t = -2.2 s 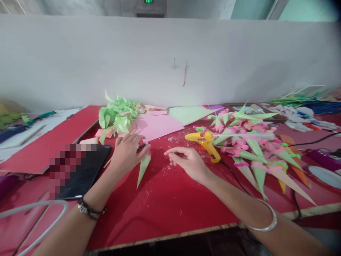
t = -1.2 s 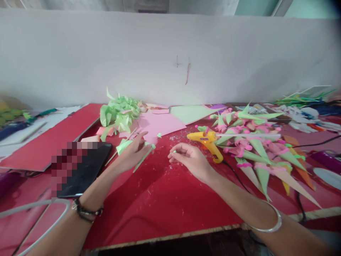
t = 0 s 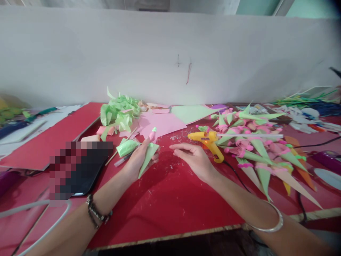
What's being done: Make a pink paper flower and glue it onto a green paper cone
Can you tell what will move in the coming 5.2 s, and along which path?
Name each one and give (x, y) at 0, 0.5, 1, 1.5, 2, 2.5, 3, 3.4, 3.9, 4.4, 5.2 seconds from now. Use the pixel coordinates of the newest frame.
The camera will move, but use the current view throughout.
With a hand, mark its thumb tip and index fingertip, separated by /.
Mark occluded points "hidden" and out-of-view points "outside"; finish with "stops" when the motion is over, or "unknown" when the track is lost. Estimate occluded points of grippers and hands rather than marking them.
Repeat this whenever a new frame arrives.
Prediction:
green paper cone with pink flower top: (149, 152) (160, 156) (166, 161) (167, 161) (166, 162) (154, 180) stops
packet of light green clay: (126, 147) (126, 147) (126, 147) (126, 147) (126, 147) (133, 145) (157, 156) (163, 163) (165, 166) (166, 164) (128, 143)
left hand: (151, 137)/(158, 149) (159, 142)/(168, 151) (163, 149)/(168, 147) (166, 150)/(173, 148) (171, 157)/(169, 161) (142, 146)/(132, 139) (167, 160)/(166, 141) (172, 168)/(174, 143) (174, 172)/(176, 147) (175, 172)/(176, 147) (159, 152)/(147, 146)
right hand: (175, 150)/(170, 147) (174, 151)/(172, 147) (172, 156)/(168, 155) (170, 156)/(169, 153) (181, 144)/(177, 146) (178, 148)/(176, 149) (172, 159)/(165, 155) (167, 166)/(165, 163) (166, 170)/(163, 167) (169, 166)/(171, 170) (171, 157)/(166, 155)

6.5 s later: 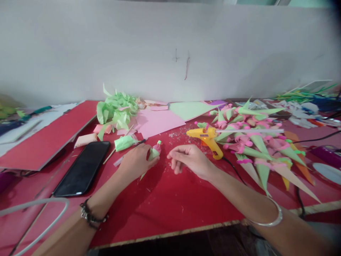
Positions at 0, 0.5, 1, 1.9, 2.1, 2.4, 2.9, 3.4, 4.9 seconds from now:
green paper cone with pink flower top: (153, 154) (152, 148) (152, 148) (155, 150) (159, 151) (163, 156) (166, 158) (167, 159) (170, 170)
packet of light green clay: (124, 144) (124, 144) (124, 144) (124, 144) (124, 144) (124, 144) (124, 144) (124, 144) (131, 140)
small green clay ball: hidden hidden hidden hidden (173, 148) (170, 150) (167, 153) (167, 154) hidden
left hand: (157, 156)/(150, 156) (157, 152)/(151, 145) (158, 150)/(153, 144) (156, 143)/(161, 154) (162, 149)/(167, 149) (167, 156)/(169, 151) (170, 157)/(169, 152) (172, 159)/(170, 153) (143, 139)/(137, 129)
right hand: (170, 153)/(167, 157) (170, 153)/(167, 156) (171, 153)/(173, 156) (172, 151)/(173, 149) (172, 151)/(172, 147) (173, 149)/(171, 149) (169, 154)/(165, 152) (169, 153)/(166, 152) (167, 157)/(169, 158)

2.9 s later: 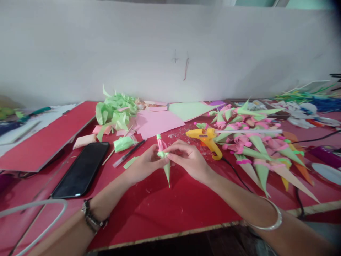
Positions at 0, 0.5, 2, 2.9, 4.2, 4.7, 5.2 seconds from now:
green paper cone with pink flower top: (165, 159) (166, 160) (168, 171) stops
packet of light green clay: (124, 144) (124, 144) (130, 141) (157, 155) hidden (162, 157) (155, 152)
left hand: (169, 158)/(168, 153) (171, 160)/(169, 154) (142, 139)/(137, 130) (167, 161)/(166, 141) (170, 166)/(173, 149) (167, 162)/(168, 147) (160, 154)/(159, 139)
right hand: (168, 155)/(164, 153) (168, 154)/(165, 153) (167, 158)/(168, 159) (167, 157)/(162, 153) (165, 163)/(164, 166) (171, 148)/(171, 153) (171, 150)/(170, 148)

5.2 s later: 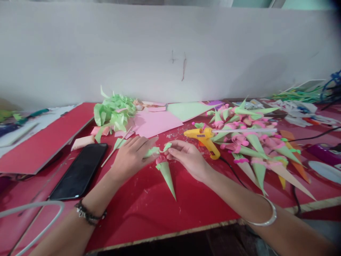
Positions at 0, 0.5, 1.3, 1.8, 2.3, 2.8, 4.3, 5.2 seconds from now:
green paper cone with pink flower top: (166, 172) (166, 172) (166, 172) (166, 172) (166, 172) (166, 172) (163, 173) (161, 157)
packet of light green clay: (152, 152) (157, 155) (153, 154) (145, 147) (136, 148) hidden (127, 153) (127, 153)
left hand: (158, 154)/(156, 140) (161, 158)/(160, 146) (161, 157)/(158, 143) (152, 148)/(152, 133) (143, 148)/(139, 141) (148, 147)/(144, 138) (167, 172)/(164, 144) (164, 154)/(164, 146)
right hand: (168, 150)/(167, 148) (162, 160)/(162, 156) (168, 153)/(163, 152) (170, 151)/(164, 150) (168, 153)/(165, 152) (169, 152)/(164, 152) (170, 152)/(168, 154) (174, 147)/(167, 144)

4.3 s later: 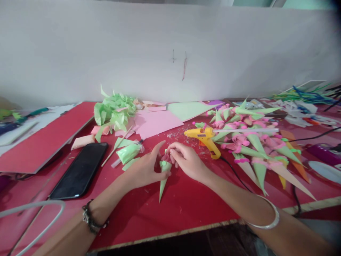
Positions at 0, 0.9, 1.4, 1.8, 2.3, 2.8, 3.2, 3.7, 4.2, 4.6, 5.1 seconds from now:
green paper cone with pink flower top: (165, 173) (162, 157) (160, 154) (160, 153) (159, 153) (159, 154) (160, 154) (160, 155) (161, 156) (162, 158) (163, 159)
small green clay ball: hidden hidden (175, 145) hidden hidden hidden (169, 149) (170, 148) (172, 147) (167, 151) (166, 153)
left hand: (168, 172)/(165, 143) (165, 154)/(164, 146) (164, 151)/(166, 150) (164, 151)/(163, 148) (164, 151)/(164, 147) (164, 152)/(165, 151) (165, 153)/(165, 150) (165, 153)/(165, 150) (167, 156)/(167, 151) (168, 159)/(169, 150) (169, 161)/(169, 151)
right hand: (171, 151)/(168, 154) (175, 146)/(168, 143) (173, 148)/(167, 144) (171, 149)/(178, 160) (171, 149)/(167, 150) (170, 150)/(168, 153) (171, 150)/(169, 152) (171, 148)/(170, 150) (171, 149)/(171, 148) (169, 153)/(166, 151) (169, 152)/(163, 151)

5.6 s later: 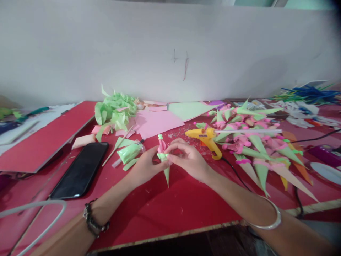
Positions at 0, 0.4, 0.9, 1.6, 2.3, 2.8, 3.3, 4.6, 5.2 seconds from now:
packet of light green clay: (129, 153) (129, 153) (129, 153) (129, 153) (134, 146) (152, 152) (160, 162) hidden (127, 148)
left hand: (171, 161)/(170, 153) (171, 162)/(170, 150) (171, 163)/(171, 151) (169, 160)/(168, 151) (143, 148)/(134, 136) (159, 152)/(156, 137) (169, 166)/(170, 147) (153, 148)/(148, 134) (165, 156)/(161, 146)
right hand: (168, 157)/(166, 155) (167, 157)/(167, 141) (166, 157)/(161, 146) (167, 151)/(162, 147) (172, 148)/(170, 144) (169, 155)/(162, 150) (166, 163)/(162, 161) (171, 151)/(173, 154) (173, 148)/(172, 150)

